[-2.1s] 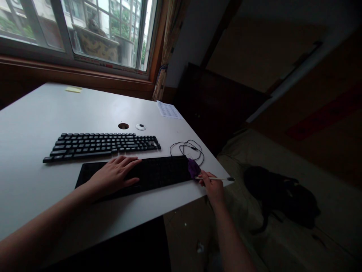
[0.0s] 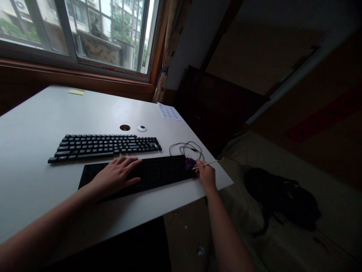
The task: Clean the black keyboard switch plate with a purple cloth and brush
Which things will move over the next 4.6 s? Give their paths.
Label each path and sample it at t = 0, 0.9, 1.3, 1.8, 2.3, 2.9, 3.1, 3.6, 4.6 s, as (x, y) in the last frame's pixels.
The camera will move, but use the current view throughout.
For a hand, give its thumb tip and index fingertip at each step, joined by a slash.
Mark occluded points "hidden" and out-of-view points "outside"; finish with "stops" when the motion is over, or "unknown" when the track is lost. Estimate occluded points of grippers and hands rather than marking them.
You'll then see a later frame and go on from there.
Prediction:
purple cloth: (190, 164) (185, 171) (184, 169) (184, 167) (177, 164) (174, 162) stops
thin wooden-handled brush: (208, 164) (197, 165) (199, 157) (200, 165) (191, 160) (186, 156) (183, 156) (186, 159) (186, 160)
right hand: (198, 159)/(195, 167) (187, 159)/(183, 166) (190, 153)/(187, 163) (188, 161)/(185, 167) (178, 157)/(177, 162) (173, 153)/(171, 158) (171, 153)/(170, 158) (173, 156)/(171, 160) (174, 155)/(172, 160)

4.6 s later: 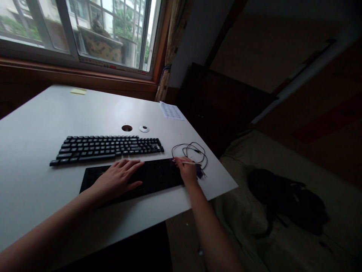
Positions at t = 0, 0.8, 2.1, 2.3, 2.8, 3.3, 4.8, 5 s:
purple cloth: (175, 164) (173, 162) (195, 171) (195, 171) (196, 170) (196, 170) (193, 170) (193, 168)
thin wooden-handled brush: (189, 162) (188, 165) (184, 162) (184, 160) (185, 161) (186, 161) (182, 162) (181, 160)
right hand: (176, 157)/(174, 163) (175, 159)/(173, 161) (170, 158)/(169, 162) (172, 157)/(171, 164) (174, 157)/(172, 164) (173, 158)/(172, 166) (167, 160)/(166, 163) (167, 159)/(167, 164)

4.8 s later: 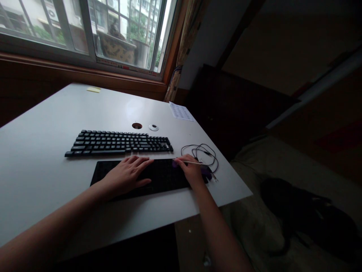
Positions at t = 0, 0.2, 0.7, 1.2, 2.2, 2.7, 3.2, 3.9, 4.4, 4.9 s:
purple cloth: (205, 172) (205, 170) (205, 170) (206, 171) (203, 171) (199, 171) (198, 170) stops
thin wooden-handled brush: (193, 162) (192, 160) (193, 162) (193, 163) (189, 159) (184, 157) (183, 158) (185, 157) (182, 158) (188, 160)
right hand: (177, 159)/(176, 163) (178, 158)/(177, 163) (177, 159)/(176, 162) (178, 160)/(178, 167) (175, 157)/(175, 165) (170, 155)/(171, 163) (171, 155)/(171, 163) (172, 155)/(171, 164) (167, 157)/(168, 165) (173, 156)/(173, 165)

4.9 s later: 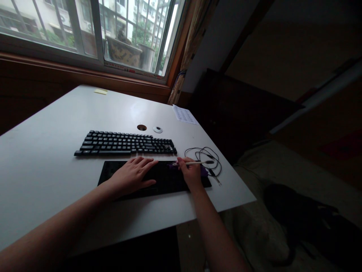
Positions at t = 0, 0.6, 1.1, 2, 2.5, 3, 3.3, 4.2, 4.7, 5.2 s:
purple cloth: (203, 171) (198, 170) (198, 170) (197, 170) (196, 170) (196, 170) (198, 170) (199, 165) (197, 164) (195, 162)
thin wooden-handled brush: (192, 162) (184, 164) (182, 164) (183, 162) (181, 163) (181, 161) (185, 160) (230, 178) (209, 176) (194, 177)
left hand: (155, 182)/(158, 162) (155, 182)/(158, 162) (155, 182)/(158, 162) (156, 182)/(158, 162) (155, 182)/(158, 162) (156, 182)/(157, 161) (155, 182)/(158, 161) (155, 182)/(158, 161) (154, 174)/(158, 162) (132, 167)/(137, 153)
right hand: (178, 158)/(178, 167) (168, 161)/(167, 166) (167, 162)/(166, 166) (170, 157)/(168, 165) (166, 159)/(164, 163) (168, 158)/(167, 165) (172, 157)/(171, 164) (218, 165)/(212, 167) (209, 169)/(203, 167) (194, 170)/(191, 165)

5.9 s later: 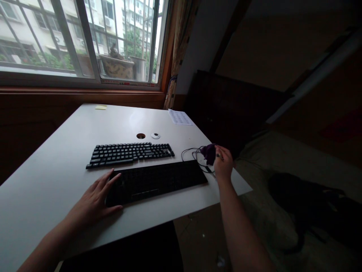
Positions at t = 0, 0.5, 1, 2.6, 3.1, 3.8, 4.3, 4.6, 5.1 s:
purple cloth: (209, 153) (196, 152) (194, 152) (197, 154) stops
thin wooden-handled brush: (218, 156) (205, 152) (198, 155) (200, 168) stops
black keyboard switch plate: (157, 181) (158, 181) (152, 180) stops
left hand: (119, 202)/(119, 175) (118, 201)/(118, 174) (111, 202)/(111, 175) (104, 203)/(100, 180) (96, 197)/(95, 182) (90, 179)/(84, 167) (92, 181)/(87, 168) (92, 182)/(88, 168) (87, 180)/(84, 169)
right hand: (218, 150)/(214, 146) (204, 154)/(204, 153) (199, 157)/(200, 156) (188, 182)/(193, 167) (207, 177)/(206, 170) (201, 176)/(201, 170) (200, 177)/(199, 171) stops

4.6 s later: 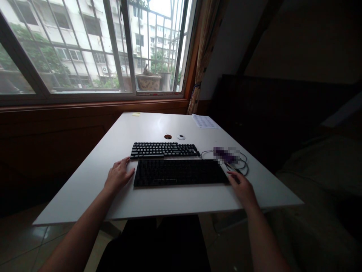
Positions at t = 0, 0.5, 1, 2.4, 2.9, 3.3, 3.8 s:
left hand: (133, 168)/(130, 158) (130, 167)/(128, 158) (128, 164)/(128, 159) (129, 162)/(124, 167) (128, 163)/(125, 165) (128, 160)/(126, 162) (129, 158)/(127, 159)

